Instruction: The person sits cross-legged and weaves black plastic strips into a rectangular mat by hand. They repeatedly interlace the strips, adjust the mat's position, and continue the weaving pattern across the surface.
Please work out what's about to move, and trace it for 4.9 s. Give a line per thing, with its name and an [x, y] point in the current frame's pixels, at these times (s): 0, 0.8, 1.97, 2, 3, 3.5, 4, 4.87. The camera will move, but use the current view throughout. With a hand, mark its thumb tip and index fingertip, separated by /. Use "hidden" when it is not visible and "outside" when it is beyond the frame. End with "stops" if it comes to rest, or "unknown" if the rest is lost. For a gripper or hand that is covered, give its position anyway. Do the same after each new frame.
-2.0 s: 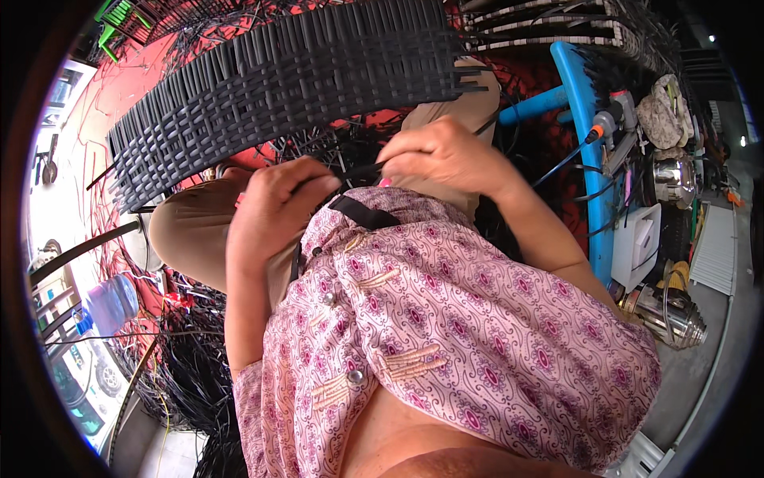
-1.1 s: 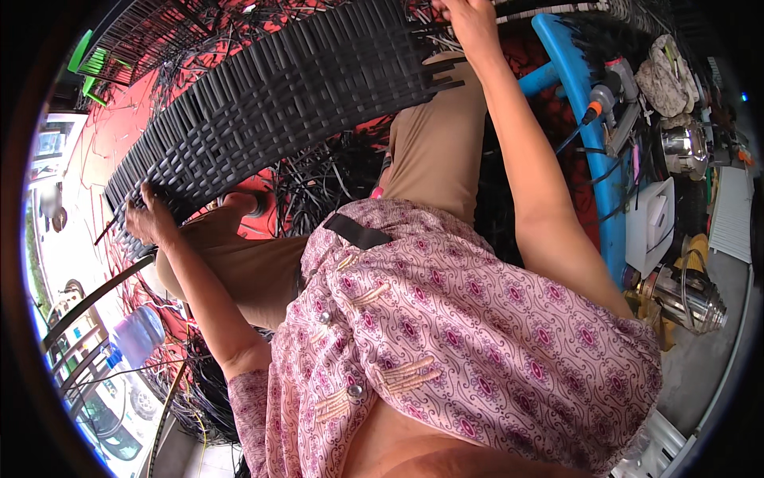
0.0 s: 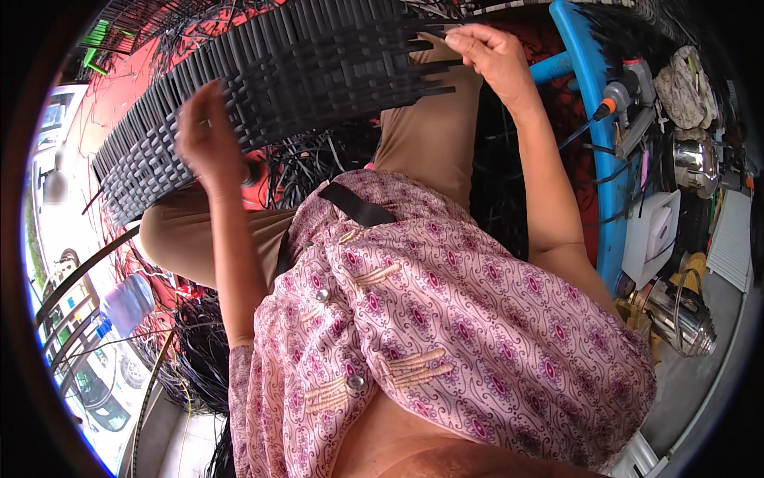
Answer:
black woven mat panel: [265, 86] [239, 99] stops
black plastic strip: [412, 43] [396, 61] [383, 59] [383, 59] [374, 60] [358, 74] [351, 65] [353, 71]
left hand: [217, 93]/[211, 88] [378, 106]/[365, 69] [383, 112]/[358, 68] [384, 112]/[359, 68] [362, 74]/[352, 66] [328, 99]/[321, 95] [341, 76]/[324, 79] [336, 72]/[329, 74]
right hand: [448, 38]/[445, 38] [415, 60]/[416, 61] [395, 64]/[391, 63] [394, 63]/[392, 64] [384, 62]/[379, 60] [384, 65]/[380, 48] [363, 65]/[360, 64] [365, 68]/[367, 65]

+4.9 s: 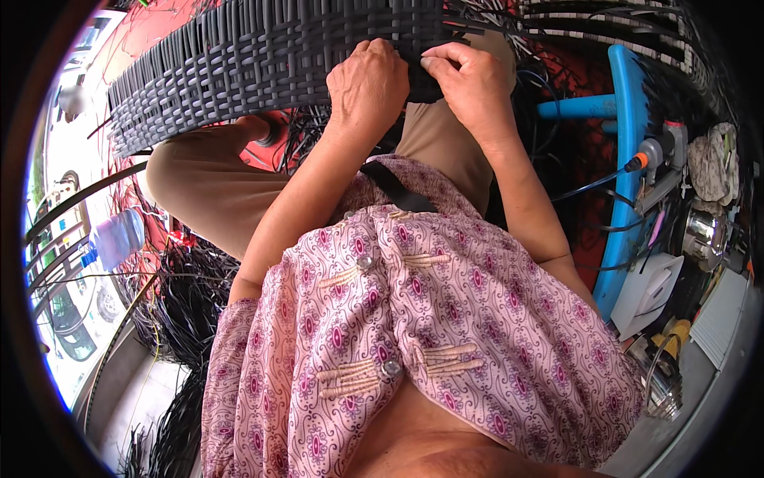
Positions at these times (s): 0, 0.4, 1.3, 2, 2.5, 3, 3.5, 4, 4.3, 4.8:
black plastic strip: [413, 60] [411, 59] [359, 48] [374, 54] [364, 55] [360, 58] [282, 66] [340, 49] [335, 57] [326, 60]
left hand: [396, 56]/[387, 56] [397, 56]/[388, 56] [334, 60]/[330, 62] [357, 55]/[346, 60] [352, 57]/[345, 57] [348, 59]/[341, 60] [255, 70]/[259, 74] [324, 57]/[309, 63] [322, 56]/[307, 64] [314, 60]/[310, 61]
right hand: [426, 60]/[428, 58] [422, 60]/[424, 59] [380, 52]/[377, 47] [382, 56]/[389, 53] [371, 56]/[376, 54] [366, 56]/[373, 52] [308, 59]/[307, 41] [347, 48]/[352, 44] [341, 57]/[349, 49] [332, 60]/[339, 54]

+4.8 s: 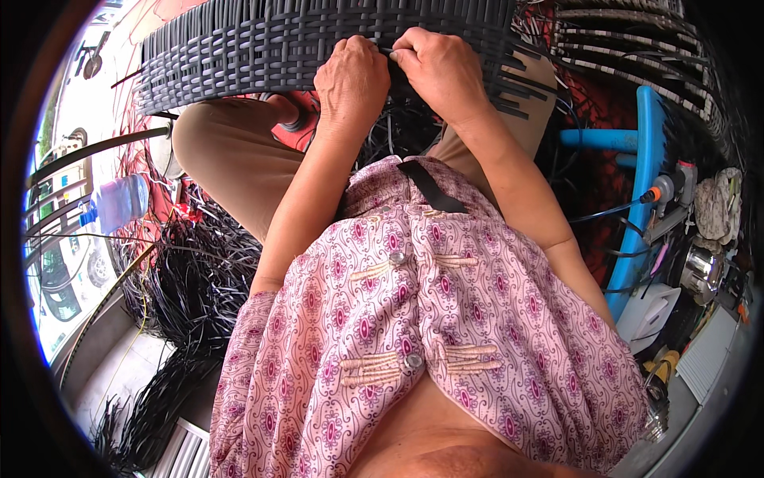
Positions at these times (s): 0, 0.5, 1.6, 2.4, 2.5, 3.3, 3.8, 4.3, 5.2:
black woven mat panel: [337, 31] [334, 36] [309, 35] [322, 30] [320, 30] [320, 40] [314, 40] [311, 44] [321, 42]
black plastic strip: [386, 51] [382, 56] [337, 37] [361, 47] [357, 51] [346, 60] [338, 63] [354, 65] [348, 66]
left hand: [374, 49]/[367, 50] [373, 56]/[364, 55] [313, 42]/[308, 44] [346, 49]/[334, 54] [343, 50]/[334, 55] [338, 65]/[332, 59] [324, 59]/[319, 57] [345, 64]/[338, 61] [338, 62]/[335, 64]
right hand: [394, 52]/[400, 48] [388, 53]/[395, 47] [353, 38]/[355, 35] [365, 47]/[377, 45] [361, 49]/[374, 48] [348, 56]/[367, 57] [343, 66]/[355, 57] [362, 67]/[371, 58] [353, 70]/[358, 63]

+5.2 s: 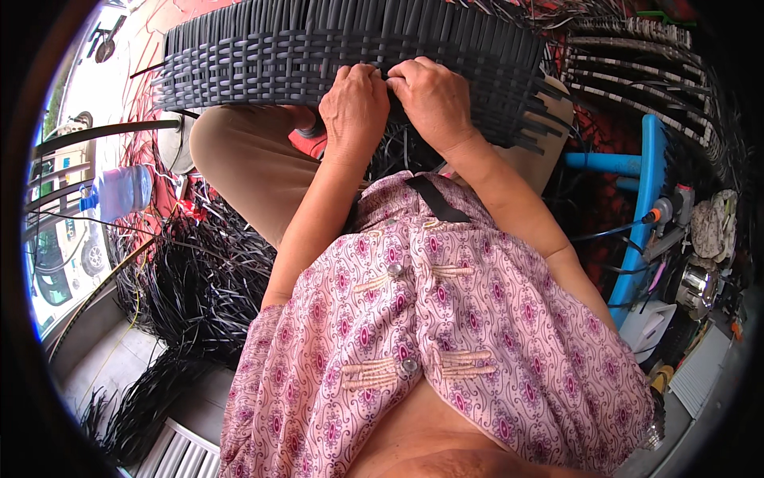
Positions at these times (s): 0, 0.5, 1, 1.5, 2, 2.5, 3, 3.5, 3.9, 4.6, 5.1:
black woven mat panel: [361, 50] [360, 50] [343, 55] [344, 49] [352, 52] [351, 52] [355, 52] [350, 53] [345, 54] [337, 61] [337, 61]
black plastic strip: [384, 78] [379, 74] [317, 66] [360, 62] [358, 65] [361, 68] [352, 69] [347, 71] [345, 72] [294, 71] [314, 58]
left hand: [376, 72]/[371, 74] [370, 76]/[365, 73] [274, 72]/[274, 78] [338, 72]/[328, 73] [343, 67]/[334, 71] [343, 68]/[336, 72] [337, 71]/[335, 69] [338, 75]/[335, 70] [339, 76]/[336, 69] [248, 76]/[250, 78] [299, 71]/[294, 72]
right hand: [390, 82]/[396, 76] [386, 77]/[393, 73] [368, 70]/[365, 45] [375, 52]/[373, 57] [366, 63]/[371, 61] [366, 65]/[371, 57] [361, 71]/[366, 70] [357, 72]/[361, 71] [354, 70]/[360, 68] [339, 79]/[338, 55] [325, 53]/[328, 56]

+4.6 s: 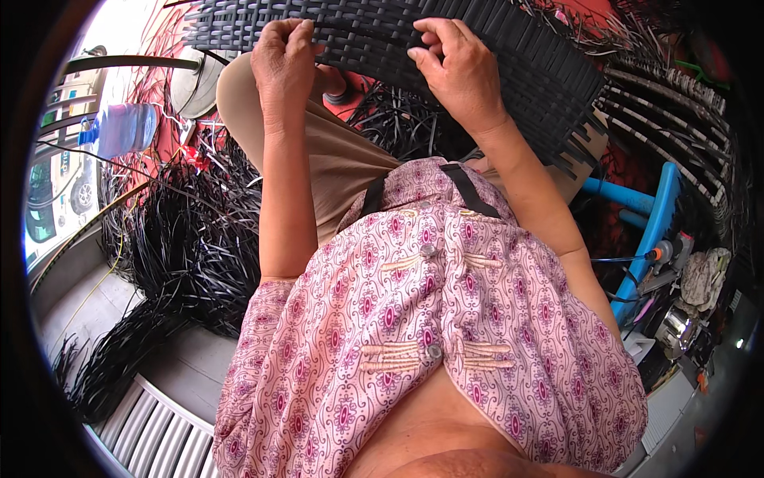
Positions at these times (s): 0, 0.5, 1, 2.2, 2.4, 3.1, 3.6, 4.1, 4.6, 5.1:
black woven mat panel: [418, 33] [418, 33] [416, 31] [408, 31] [408, 31] [402, 30] stops
black plastic strip: [363, 30] [387, 22] [389, 35] [377, 37] [378, 38] [315, 20] [342, 10] [352, 26] [350, 31] [345, 31]
left hand: [309, 21]/[308, 25] [364, 32]/[356, 31] [376, 34]/[359, 36] [366, 42]/[364, 35] [370, 41]/[365, 38] [260, 20]/[258, 25] [323, 27]/[317, 23] [338, 29]/[328, 28] [334, 26]/[328, 27] [332, 33]/[328, 27]
right hand: [411, 51]/[417, 28] [406, 22]/[405, 25] [399, 35]/[403, 27] [390, 36]/[389, 35] [390, 37]/[391, 37] [367, 30]/[367, 2] [360, 12]/[358, 12] [362, 25]/[366, 17] [361, 29]/[367, 29] [354, 26]/[365, 30]

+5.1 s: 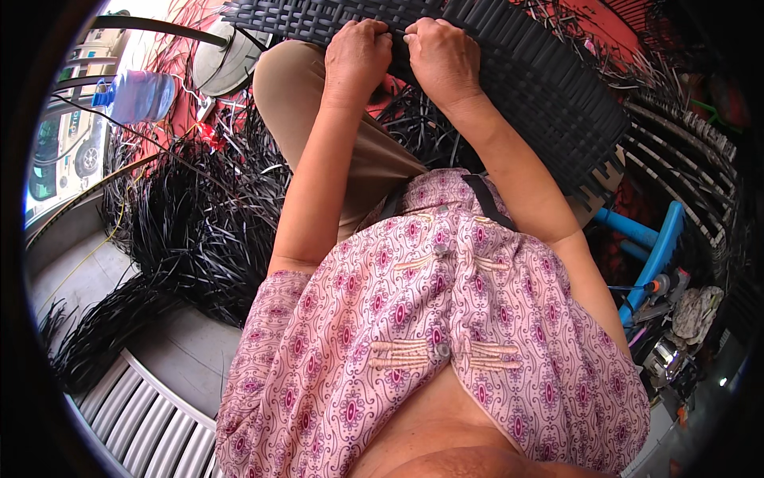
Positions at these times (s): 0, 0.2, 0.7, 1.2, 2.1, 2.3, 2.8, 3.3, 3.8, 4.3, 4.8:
black woven mat panel: [458, 45] [457, 45] [454, 41] [454, 41] [453, 42] [456, 43] [452, 41] [445, 30] [437, 25] stops
black plastic strip: [398, 35] [396, 35] [338, 14] [365, 4] [368, 24] [365, 25] [360, 22] outside outside [337, 9] [330, 11]
left hand: [384, 33]/[379, 27] [384, 32]/[379, 27] [288, 6]/[287, 9] [338, 15]/[335, 12] [349, 18]/[344, 23] [349, 18]/[345, 20] [347, 19]/[344, 20] outside/[260, 5] [326, 12]/[316, 10] [323, 8]/[314, 14] [321, 14]/[321, 13]
right hand: [409, 32]/[418, 37] [406, 34]/[411, 32] [377, 13]/outside [380, 10]/[384, 9] [380, 21]/[389, 24] [376, 20]/[386, 24] [365, 21]/[381, 23] outside outside [342, 8]/[348, 4] [336, 9]/[342, 8]

